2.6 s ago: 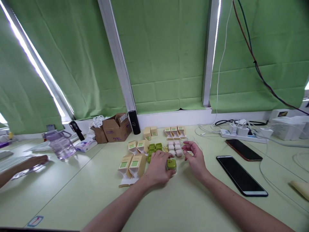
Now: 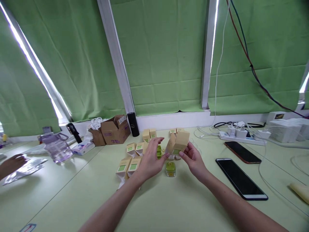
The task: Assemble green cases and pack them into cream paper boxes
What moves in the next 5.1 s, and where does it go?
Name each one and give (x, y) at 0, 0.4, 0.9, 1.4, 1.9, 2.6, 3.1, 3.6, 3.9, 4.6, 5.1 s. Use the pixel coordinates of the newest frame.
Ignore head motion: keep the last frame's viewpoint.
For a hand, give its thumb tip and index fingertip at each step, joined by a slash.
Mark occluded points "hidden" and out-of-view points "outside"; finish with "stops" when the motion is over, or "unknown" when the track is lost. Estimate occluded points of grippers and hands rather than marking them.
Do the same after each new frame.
cream paper box with green label: (177, 143) (175, 152) (170, 158) (160, 142) (166, 151) (171, 149) (168, 151) (168, 152) (169, 151) stops
left hand: (167, 153)/(165, 140) (164, 156)/(168, 145) (164, 159)/(165, 152) (160, 153)/(158, 142) (163, 150)/(158, 141) (166, 157)/(163, 145) (167, 157)/(166, 147) (166, 156)/(165, 147) (168, 157)/(166, 149) (169, 158)/(167, 150) (168, 167)/(168, 145)
right hand: (179, 151)/(179, 142) (179, 156)/(177, 142) (181, 153)/(180, 144) (181, 153)/(180, 144) (178, 158)/(175, 146) (179, 156)/(174, 148) (177, 158)/(173, 148) (175, 160)/(172, 150) (175, 158)/(173, 150) (176, 156)/(173, 149) (176, 155)/(176, 147)

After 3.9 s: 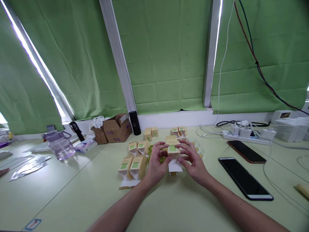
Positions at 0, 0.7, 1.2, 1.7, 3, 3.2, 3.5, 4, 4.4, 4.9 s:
cream paper box with green label: (173, 150) (174, 149) (175, 148) (173, 147) (172, 147) (172, 147) (172, 147) (172, 147) (171, 145) (169, 143)
left hand: (171, 156)/(169, 148) (172, 157)/(170, 148) (172, 166)/(171, 143) (173, 161)/(168, 143) (171, 156)/(167, 145) (172, 157)/(168, 146) (171, 157)/(168, 147) (171, 155)/(168, 148) (171, 156)/(169, 146) (167, 152)/(165, 142)

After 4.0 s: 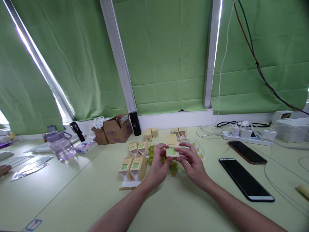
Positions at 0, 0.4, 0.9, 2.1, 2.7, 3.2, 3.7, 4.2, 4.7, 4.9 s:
green case with clear base: (173, 169) (173, 169) (173, 169) (183, 162) (183, 162) (184, 161) (184, 161) (184, 161) (178, 147) (176, 150)
cream paper box with green label: (172, 148) (171, 146) (169, 144) (172, 162) (173, 165) (175, 166) stops
left hand: (171, 156)/(168, 148) (171, 157)/(169, 147) (168, 153)/(165, 143) (171, 168)/(168, 157) (166, 163)/(166, 159) (169, 156)/(172, 155) (166, 161)/(169, 150) (164, 165)/(170, 150) stops
right hand: (179, 157)/(175, 150) (178, 157)/(174, 149) (177, 162)/(174, 146) (187, 166)/(183, 161) (189, 166)/(184, 161) (188, 166)/(185, 163) (188, 166)/(184, 163) (187, 166)/(183, 162) (182, 151)/(180, 142) (180, 154)/(176, 145)

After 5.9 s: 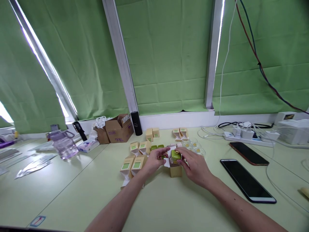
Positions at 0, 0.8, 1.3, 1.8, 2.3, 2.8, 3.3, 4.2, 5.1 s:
green case with clear base: (176, 157) (175, 162) (175, 163) (175, 163) (175, 164) stops
left hand: (165, 164)/(171, 149) (166, 164)/(171, 149) (166, 164)/(171, 149) (166, 164)/(171, 149) (166, 164)/(172, 149) (166, 164)/(172, 150) (165, 163)/(171, 149) (170, 161)/(171, 151) (174, 164)/(170, 151)
right hand: (181, 159)/(175, 151) (180, 160)/(177, 163) (179, 158)/(175, 161) (179, 158)/(175, 162) (178, 159)/(175, 164) (179, 159)/(175, 163) (186, 152)/(182, 151) (183, 156)/(182, 151) (180, 158)/(181, 152)

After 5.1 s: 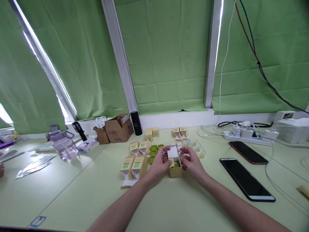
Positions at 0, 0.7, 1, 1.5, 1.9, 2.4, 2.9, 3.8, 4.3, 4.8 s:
left hand: (174, 163)/(170, 151) (174, 163)/(170, 151) (174, 163)/(170, 151) (173, 162)/(168, 151) (173, 162)/(171, 157) (174, 163)/(170, 159) (171, 163)/(170, 159) (173, 161)/(173, 156) stops
right hand: (180, 157)/(181, 152) (176, 159)/(179, 153) (176, 159)/(179, 153) (176, 160)/(178, 153) (176, 160)/(177, 153) (178, 160)/(177, 155) (180, 162)/(179, 161) (182, 166)/(180, 168) (181, 167)/(181, 170) (182, 169)/(182, 173)

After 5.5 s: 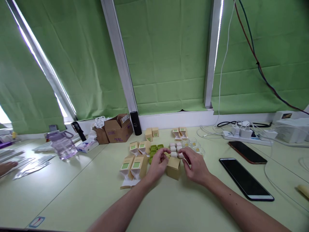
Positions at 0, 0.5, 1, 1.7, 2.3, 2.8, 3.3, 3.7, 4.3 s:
cream paper box with green label: (174, 168) (175, 165) (177, 164) (171, 148) (158, 137) (157, 134) (156, 132) stops
left hand: (170, 159)/(170, 154) (167, 157)/(169, 155) (168, 159)/(170, 153) (172, 153)/(173, 140) (158, 136)/(159, 130) (159, 142)/(160, 135) stops
right hand: (184, 162)/(179, 156) (185, 165)/(176, 154) (189, 165)/(183, 158) (189, 171)/(184, 164) (189, 172)/(183, 163) stops

